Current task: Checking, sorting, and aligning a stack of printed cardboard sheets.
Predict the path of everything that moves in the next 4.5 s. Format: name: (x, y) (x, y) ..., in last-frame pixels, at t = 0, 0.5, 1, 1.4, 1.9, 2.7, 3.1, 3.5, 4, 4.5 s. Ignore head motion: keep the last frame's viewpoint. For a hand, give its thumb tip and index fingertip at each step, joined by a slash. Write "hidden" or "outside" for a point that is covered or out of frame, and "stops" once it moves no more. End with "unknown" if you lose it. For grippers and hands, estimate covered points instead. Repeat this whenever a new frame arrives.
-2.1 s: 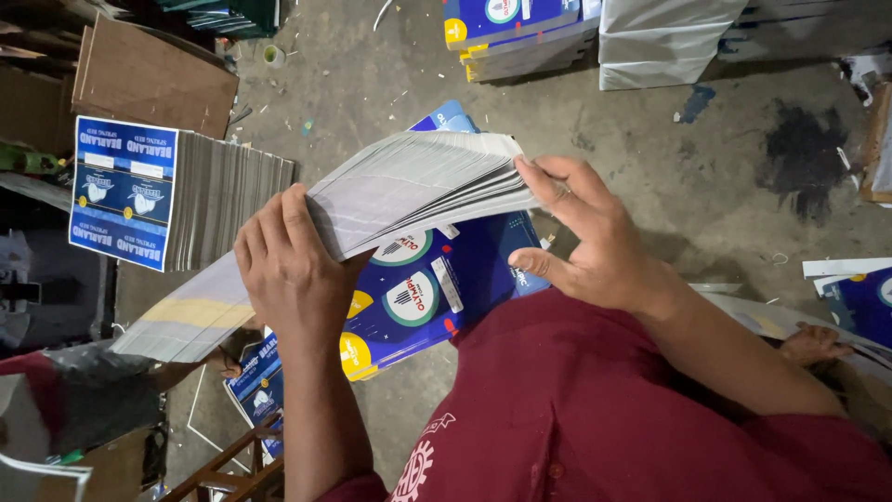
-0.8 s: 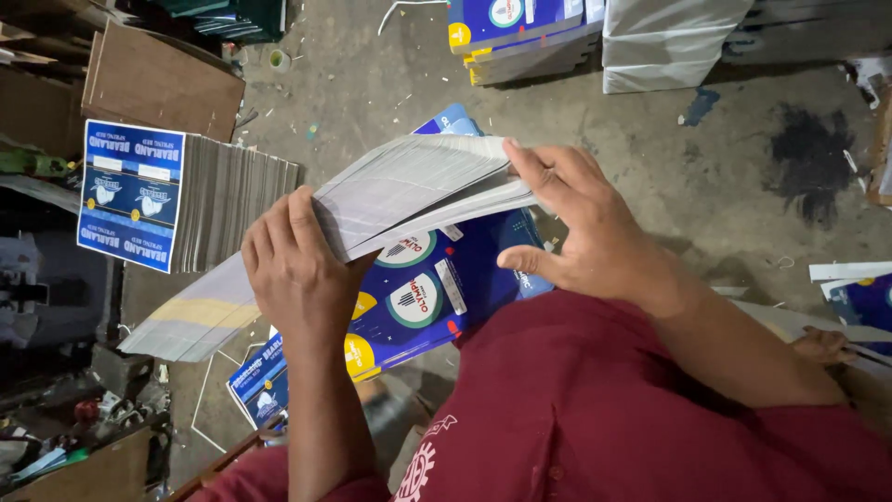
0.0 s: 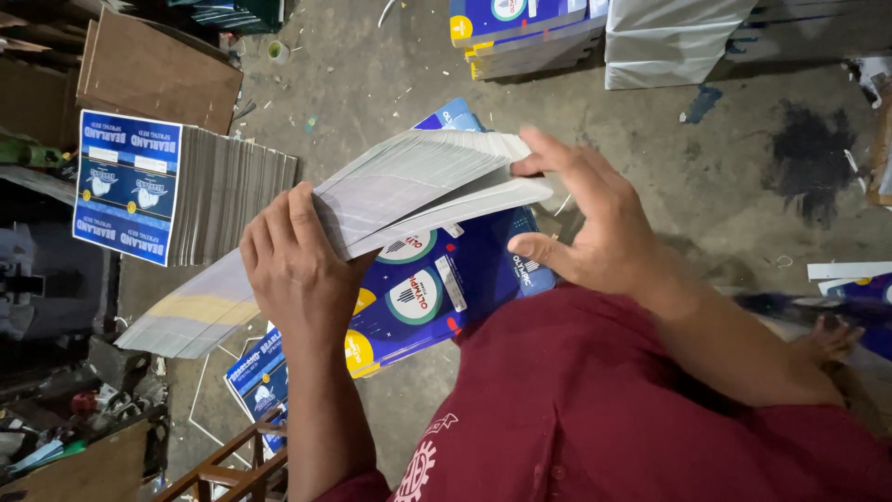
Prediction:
left hand: (383, 222)/(300, 183) (375, 235)/(303, 186) (380, 232)/(304, 185) (376, 231)/(306, 184) (381, 229)/(305, 185) (373, 238)/(305, 184) (378, 237)/(309, 184) (375, 235)/(309, 183) stops
right hand: (505, 256)/(523, 149) (499, 276)/(514, 157) (495, 262)/(509, 138) (496, 278)/(511, 158) (497, 264)/(506, 142) (500, 276)/(511, 176) (491, 277)/(501, 154) (491, 283)/(505, 163) (488, 265)/(499, 148) (486, 285)/(498, 161)

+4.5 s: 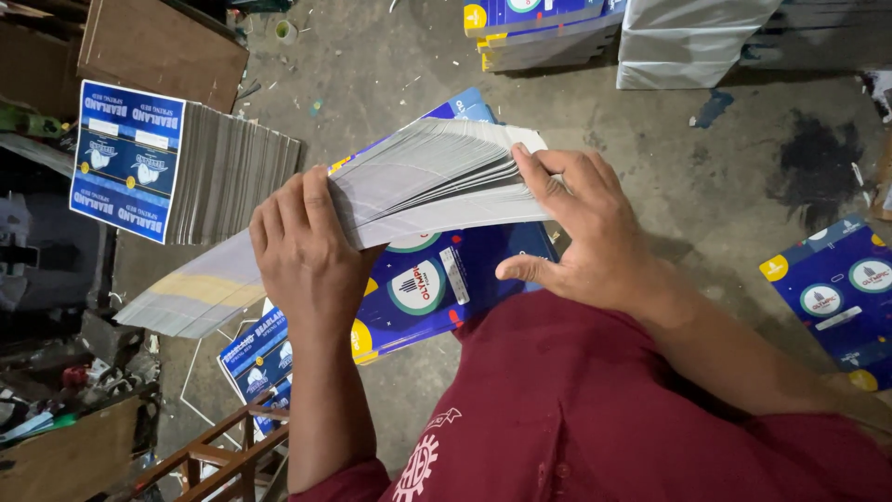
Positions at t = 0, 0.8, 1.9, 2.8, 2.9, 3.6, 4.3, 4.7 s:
right hand: (497, 278)/(517, 151) (495, 279)/(515, 148) (490, 289)/(512, 153) (484, 297)/(507, 149) (485, 300)/(508, 154) (496, 295)/(514, 138) (491, 310)/(507, 161) (487, 302)/(498, 137)

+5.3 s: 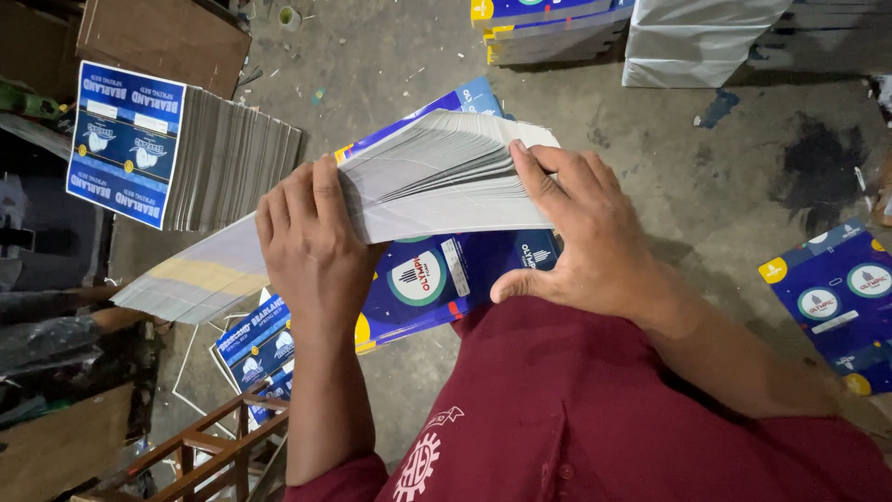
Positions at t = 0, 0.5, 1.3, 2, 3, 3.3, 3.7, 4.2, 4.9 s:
left hand: (391, 201)/(325, 154) (383, 209)/(328, 158) (364, 206)/(330, 162) (371, 211)/(332, 159) (361, 196)/(326, 146) (361, 202)/(327, 147) (376, 206)/(329, 150) (378, 202)/(321, 149) (362, 205)/(325, 150)
right hand: (490, 303)/(516, 148) (498, 294)/(514, 155) (494, 316)/(509, 144) (499, 299)/(510, 124) (491, 310)/(516, 148) (503, 306)/(516, 145) (490, 315)/(507, 142) (504, 313)/(509, 152) (499, 324)/(506, 147)

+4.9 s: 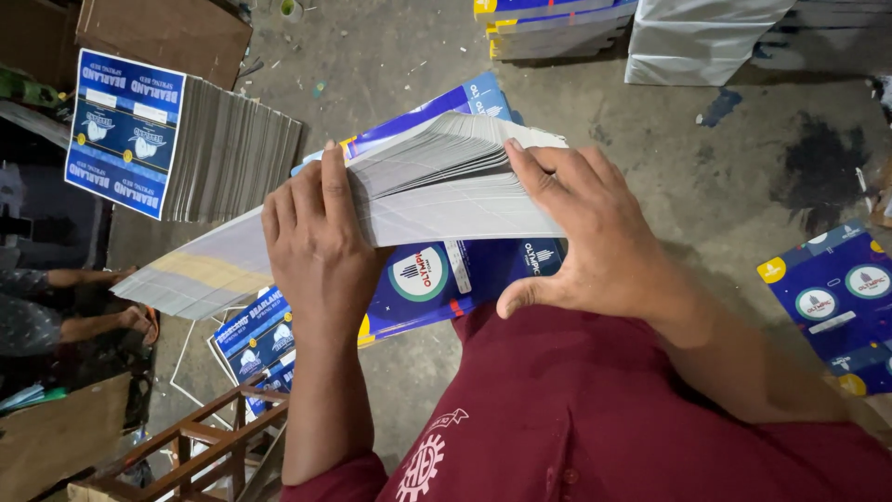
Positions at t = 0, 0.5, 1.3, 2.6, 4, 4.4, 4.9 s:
stack of blue Olympic printed sheets: (371, 209) (376, 226) (343, 265) (280, 377) (390, 254) (397, 214) (425, 213)
thin bundle of blue Olympic printed sheets: hidden (409, 155) (359, 174) (486, 155) (421, 267) stops
left hand: (362, 200)/(326, 143) (404, 232)/(336, 137) (399, 263)/(376, 205) (190, 441)/(130, 371) (216, 308)/(167, 268) (245, 272)/(253, 257) (293, 282)/(324, 261)
right hand: (498, 323)/(509, 145) (534, 177)/(499, 143) (431, 122)/(441, 138) (569, 65)/(564, 69) (529, 209)/(533, 161) (580, 201)/(585, 144) (570, 195)/(577, 166)

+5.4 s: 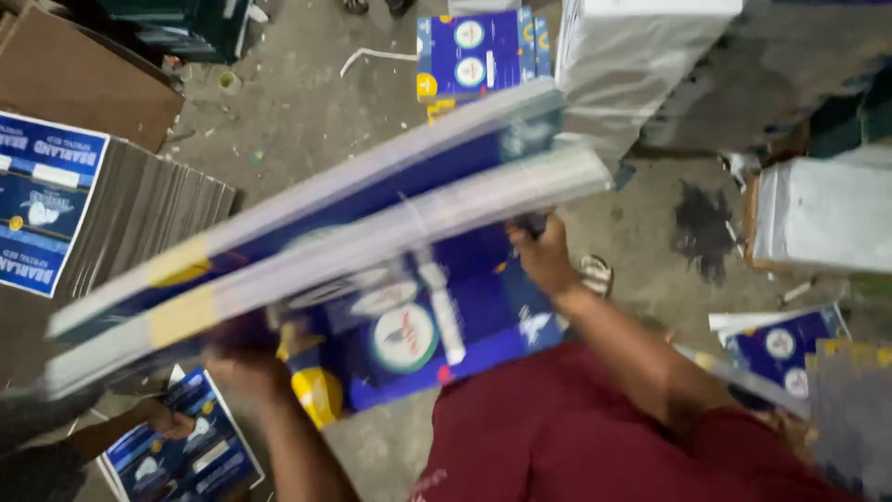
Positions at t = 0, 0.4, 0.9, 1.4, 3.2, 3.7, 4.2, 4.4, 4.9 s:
stack of blue Olympic printed sheets: (348, 258) (441, 146) (489, 83) (435, 69) (390, 21) stops
thick stack of blue Olympic printed sheets: (411, 328) (411, 328) (411, 328) (411, 328) (411, 328) (411, 328) (411, 328) (411, 328) (284, 238)
left hand: (246, 329)/(229, 325) (325, 249)/(325, 274) (369, 99)/(368, 144) (352, 77)/(346, 111) unknown
right hand: (515, 235)/(516, 225) (600, 126)/(597, 150) (616, 81)/(588, 100) (534, 84)/(527, 105) (520, 104)/(520, 112) (489, 123)/(482, 129) (440, 159)/(434, 163) (412, 144)/(409, 171) (370, 179)/(364, 171)

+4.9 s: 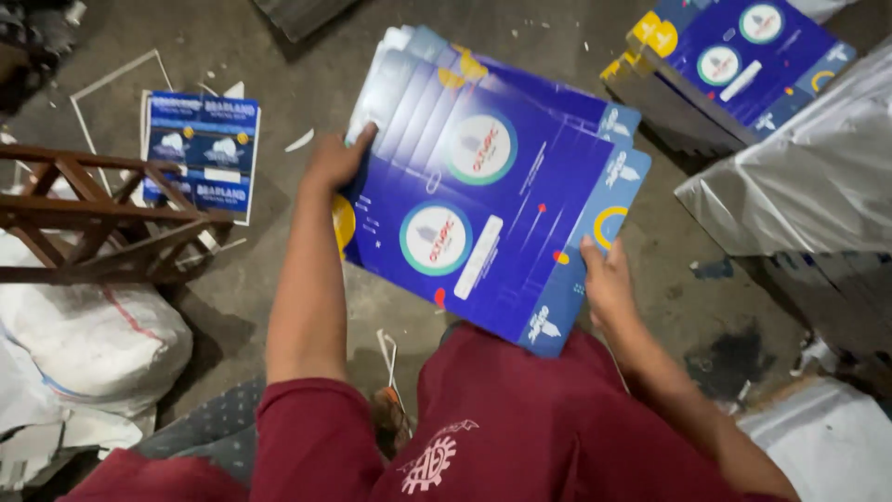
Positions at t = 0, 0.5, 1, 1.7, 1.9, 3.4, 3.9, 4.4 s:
thick stack of blue Olympic printed sheets: (474, 195) (478, 212) (512, 223) (486, 180) (529, 125) (510, 147) (515, 149) (541, 148)
left hand: (370, 124)/(339, 137) (362, 130)/(348, 138) (384, 109)/(375, 119) (327, 105)/(323, 86) (298, 92)/(292, 31) (271, 97)/outside (277, 80)/outside (263, 70)/(302, 12)
right hand: (587, 236)/(587, 218) (567, 236)/(577, 235) (581, 259)/(587, 264) (571, 237)/(594, 227) (617, 227)/(676, 201) (631, 247)/(764, 142) (626, 246)/(730, 157) (655, 233)/(704, 172)

